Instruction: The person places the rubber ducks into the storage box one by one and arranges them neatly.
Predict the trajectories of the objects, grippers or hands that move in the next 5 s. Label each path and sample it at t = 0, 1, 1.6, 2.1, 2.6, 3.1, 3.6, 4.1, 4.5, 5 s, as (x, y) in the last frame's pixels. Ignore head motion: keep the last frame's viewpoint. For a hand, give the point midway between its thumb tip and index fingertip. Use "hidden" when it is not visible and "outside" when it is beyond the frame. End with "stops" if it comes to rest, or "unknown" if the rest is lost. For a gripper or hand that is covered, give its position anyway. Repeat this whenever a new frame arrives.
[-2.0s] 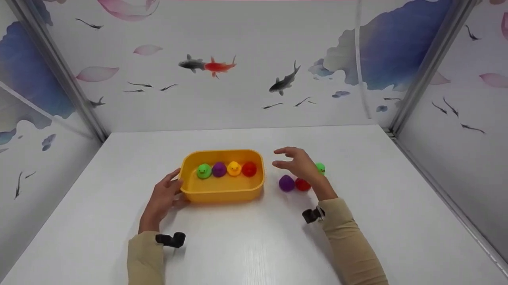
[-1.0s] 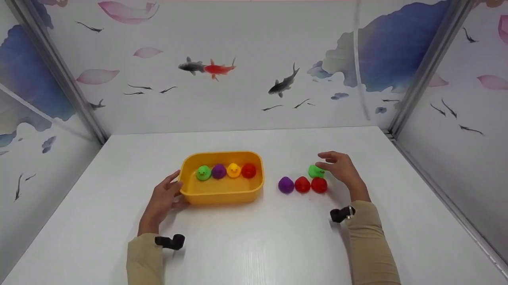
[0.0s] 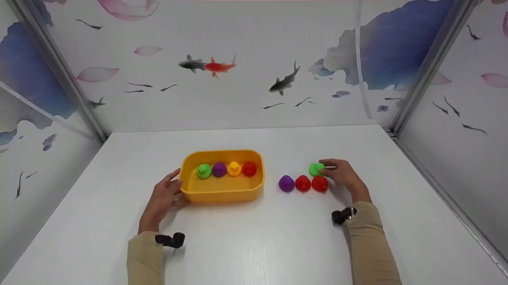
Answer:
green rubber duck: (316, 169) (315, 156) (296, 155) (277, 156) (248, 159) (227, 172) (213, 179) (204, 182) stops
right hand: (321, 168) (318, 156) (298, 154) (277, 156) (249, 160) (228, 172) (215, 179) (206, 180) stops

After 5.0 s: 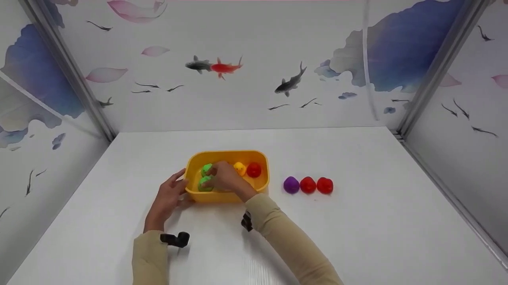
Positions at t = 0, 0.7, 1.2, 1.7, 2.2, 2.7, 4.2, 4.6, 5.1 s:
red rubber duck: (325, 186) (325, 186) (325, 186) (325, 186) (325, 186) (325, 186) (292, 161) (265, 160) (235, 165)
right hand: (209, 181) (243, 170) (282, 161) (314, 162) (329, 177) (329, 183) (297, 159) (269, 159) (238, 164)

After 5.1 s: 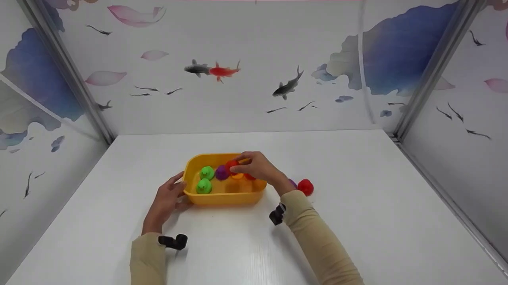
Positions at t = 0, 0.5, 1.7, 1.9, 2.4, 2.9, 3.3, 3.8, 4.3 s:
red rubber duck: (233, 167) (218, 178) (218, 187) stops
right hand: (236, 167) (222, 177) (224, 185) (230, 182) (256, 174) (282, 169) (290, 172) (293, 182) (291, 184)

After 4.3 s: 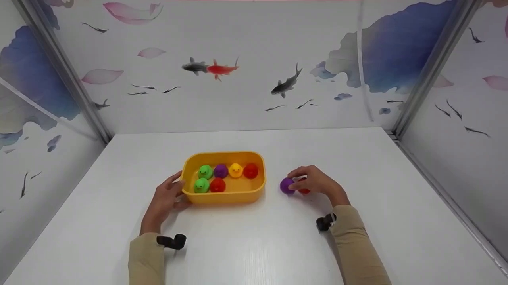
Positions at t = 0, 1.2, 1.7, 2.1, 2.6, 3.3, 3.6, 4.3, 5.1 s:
purple rubber duck: (287, 186) (263, 174) (241, 175) (234, 179) (233, 181) stops
right hand: (290, 182) (265, 172) (245, 174) (237, 178) (236, 180) (236, 181) (237, 174) (268, 167) (304, 170)

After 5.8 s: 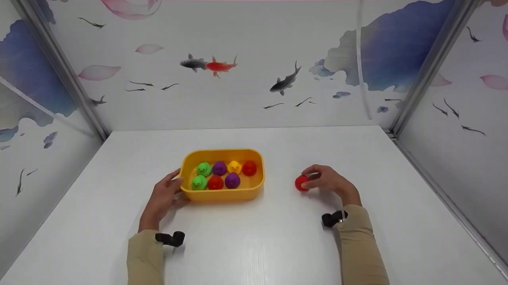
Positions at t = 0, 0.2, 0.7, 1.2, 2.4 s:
red rubber duck: (302, 183) (302, 183) (300, 177) (287, 168) (250, 169)
right hand: (305, 180) (305, 181) (301, 177) (288, 168) (255, 167)

